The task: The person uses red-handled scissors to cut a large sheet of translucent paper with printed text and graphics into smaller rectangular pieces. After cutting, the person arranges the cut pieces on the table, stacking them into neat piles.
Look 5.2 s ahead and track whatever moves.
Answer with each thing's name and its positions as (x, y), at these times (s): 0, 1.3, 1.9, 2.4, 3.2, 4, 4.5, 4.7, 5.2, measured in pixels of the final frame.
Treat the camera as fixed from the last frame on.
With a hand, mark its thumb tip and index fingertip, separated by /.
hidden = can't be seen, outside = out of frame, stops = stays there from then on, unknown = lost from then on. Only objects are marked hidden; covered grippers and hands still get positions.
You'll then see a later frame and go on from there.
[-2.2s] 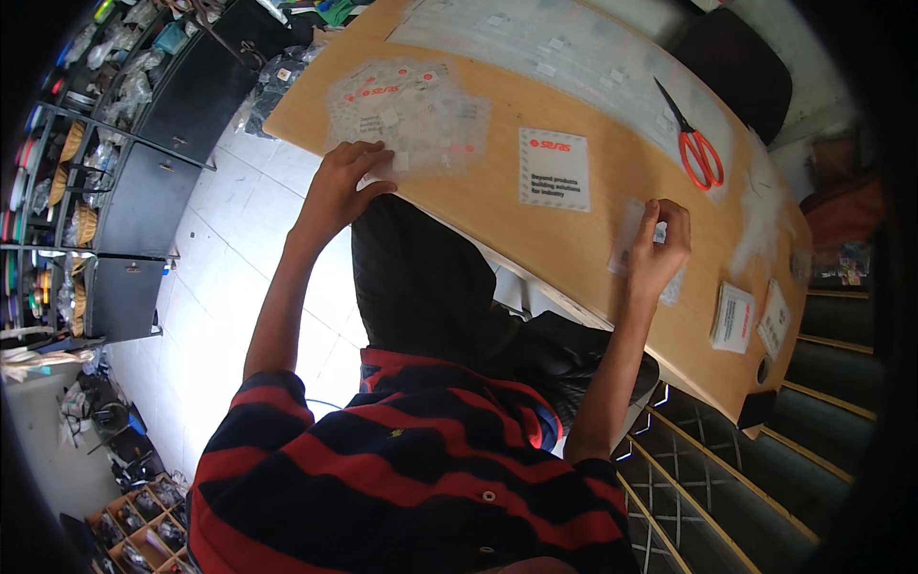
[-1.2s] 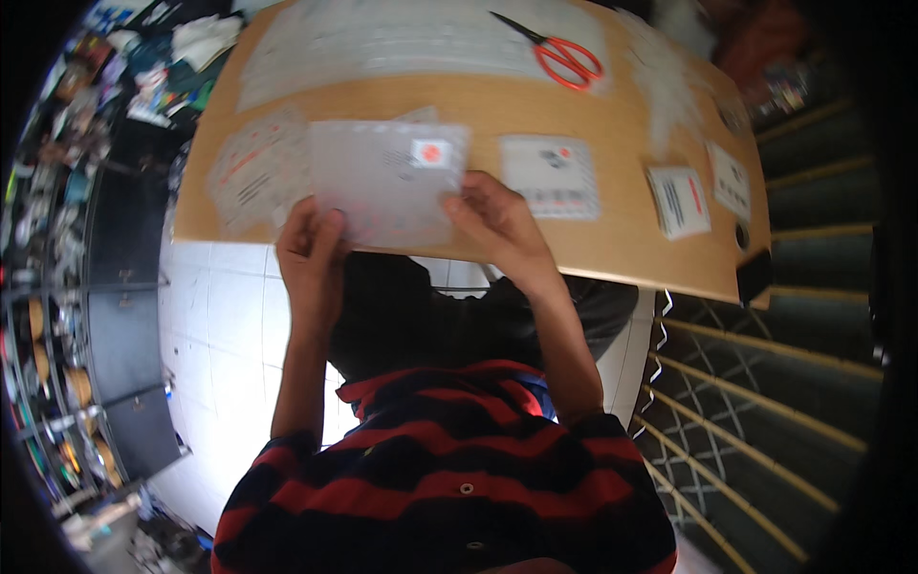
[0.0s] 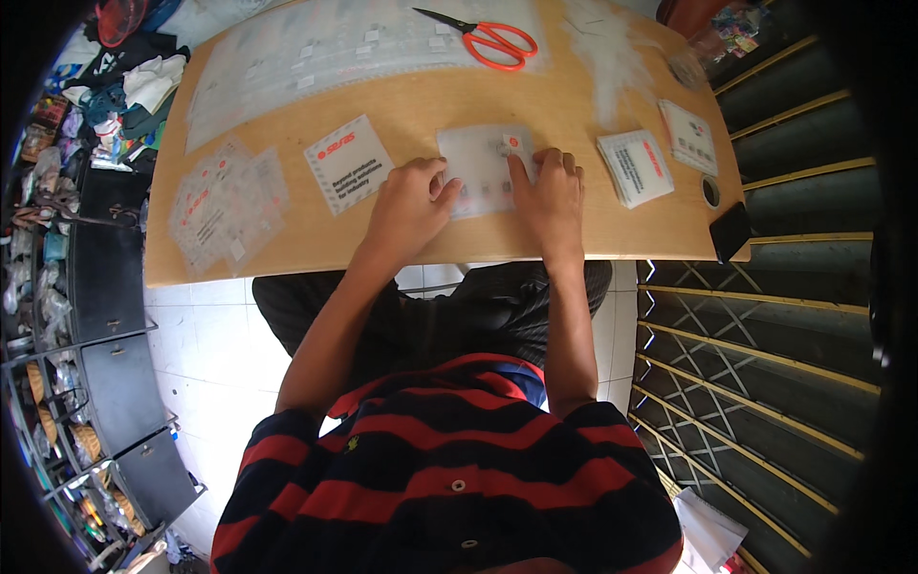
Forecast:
translucent sheet with red logo and text: hidden (243, 213) (261, 240) (306, 201) (354, 163) (346, 164) (346, 164) (346, 164) hidden
translucent sheet with graphics and red dot: hidden hidden hidden hidden (253, 241) (243, 257) (301, 278) (323, 250) (346, 185)
left hand: (456, 184)/(441, 165) (240, 260)/(241, 250) (253, 283)/(246, 265) (268, 221)/(268, 208) (324, 167)/(318, 153) (264, 282)/(257, 260) (268, 246)/(276, 226) (279, 213)/(280, 193) (317, 160)/(320, 150)
right hand: (513, 161)/(538, 159) (532, 172)/(538, 162) (317, 271)/(297, 250) (359, 199)/(364, 195) (391, 165)/(409, 162) (399, 167)/(406, 166) (332, 229)/(339, 225) (350, 225)/(356, 229) (398, 184)/(408, 190)

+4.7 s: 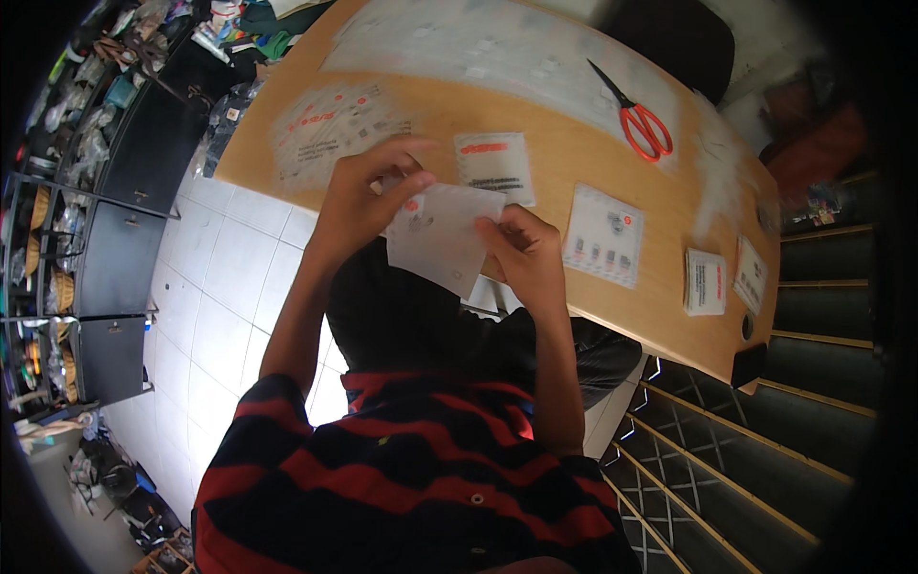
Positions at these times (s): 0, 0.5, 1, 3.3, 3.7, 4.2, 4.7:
translucent sheet with graphics and red dot: (443, 235) (478, 186) (491, 176) (603, 235) hidden hidden hidden
translucent sheet with red logo and text: hidden hidden hidden (339, 171) (479, 180) (493, 169) (490, 168)
left hand: (423, 181)/(433, 164) (465, 150)/(470, 143) (489, 144)/(496, 138) (339, 187)/(329, 165) (470, 257)/(479, 222) (447, 190)/(465, 151) (451, 199)/(468, 163)
right hand: (480, 226)/(482, 232) (526, 210)/(531, 219) (533, 212)/(539, 218) (642, 285)/(637, 283) (501, 222)/(497, 213) (535, 172)/(544, 162) (489, 203)/(502, 181)

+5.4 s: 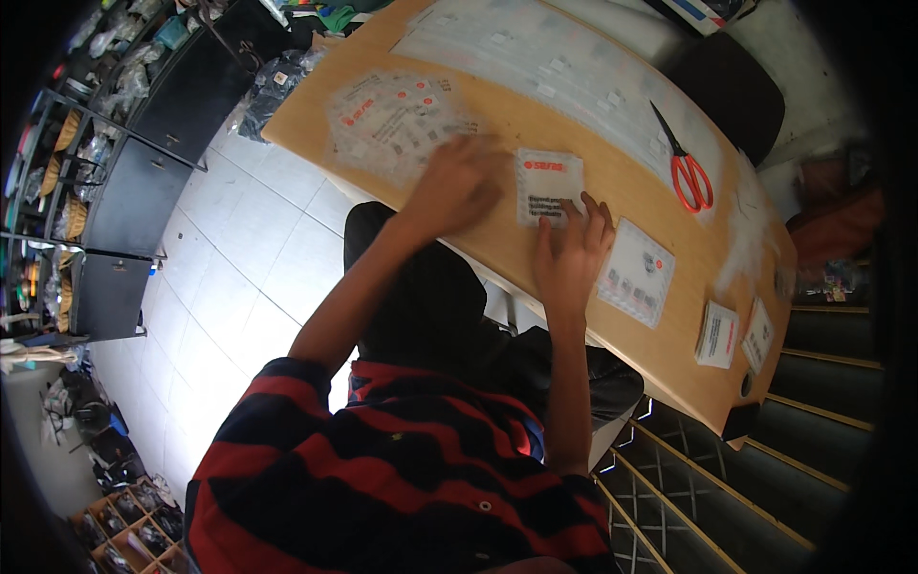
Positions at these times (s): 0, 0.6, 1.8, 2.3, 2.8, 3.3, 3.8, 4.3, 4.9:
translucent sheet with graphics and red dot: hidden (410, 132) (641, 279) (631, 268) (630, 269) (632, 271) hidden hidden hidden
stack of translucent sheets with graphics: (637, 273) (637, 273) (637, 273) (637, 273) (631, 271) (633, 273) (638, 304) (619, 336) (674, 264)
left hand: (496, 190)/(507, 158) (406, 138)/(394, 117) (616, 257)/(621, 239) (608, 248)/(619, 227) (609, 252)/(613, 224) (612, 274)/(614, 245) (599, 348)/(657, 295) (590, 360)/(647, 303) (665, 265)/(668, 247)
right hand: (547, 222)/(565, 204) (558, 229)/(576, 217) (655, 296)/(660, 300) (645, 285)/(660, 285) (654, 285)/(670, 287) (644, 293)/(665, 291) (628, 383)/(608, 373) (617, 367)/(612, 362) (668, 286)/(675, 279)

